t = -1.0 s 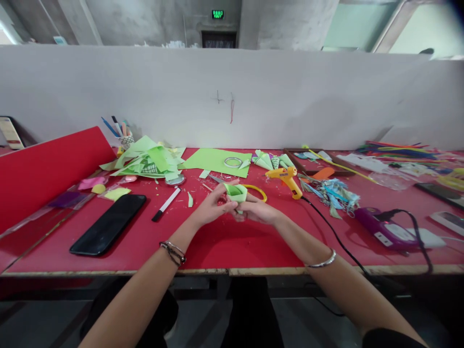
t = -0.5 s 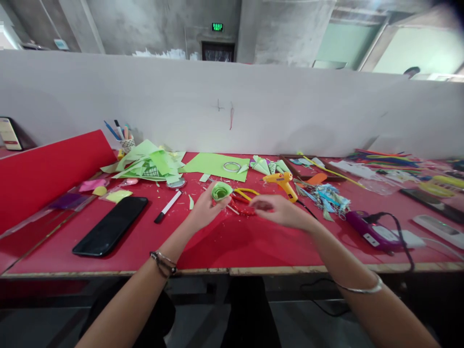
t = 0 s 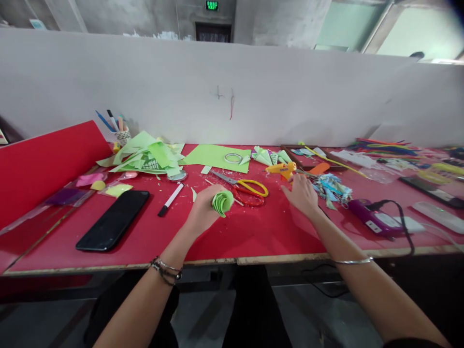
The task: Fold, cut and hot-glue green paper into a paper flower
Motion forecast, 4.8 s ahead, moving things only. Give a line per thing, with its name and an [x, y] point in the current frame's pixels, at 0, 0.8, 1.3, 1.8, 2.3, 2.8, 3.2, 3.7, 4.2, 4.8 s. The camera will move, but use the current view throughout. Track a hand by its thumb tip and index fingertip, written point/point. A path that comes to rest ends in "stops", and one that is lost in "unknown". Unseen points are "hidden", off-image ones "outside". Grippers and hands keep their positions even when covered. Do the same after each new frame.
rolled green paper cone: [223, 202] [204, 188] [208, 186] [208, 189] [210, 188] [208, 187] [208, 187] [209, 190] [207, 190] [203, 185]
yellow hot glue gun: [284, 170] [280, 139] [271, 159] [262, 168] [249, 172] [245, 171] [244, 172] [244, 174] [241, 174] [241, 172]
left hand: [228, 204]/[226, 205] [217, 189]/[210, 191] [211, 189]/[209, 188] [211, 189]/[208, 188] [211, 189]/[209, 188] [208, 189]/[207, 187] [203, 188]/[205, 186] [203, 191]/[205, 182] [200, 191]/[203, 181] [198, 188]/[197, 176]
right hand: [283, 187]/[290, 182] [273, 154]/[280, 153] [254, 172]/[270, 170] [250, 177]/[259, 174] [252, 180]/[257, 179] [253, 180]/[252, 176] [254, 179]/[253, 174] [244, 182]/[253, 172] [245, 182]/[252, 175] [252, 180]/[251, 175]

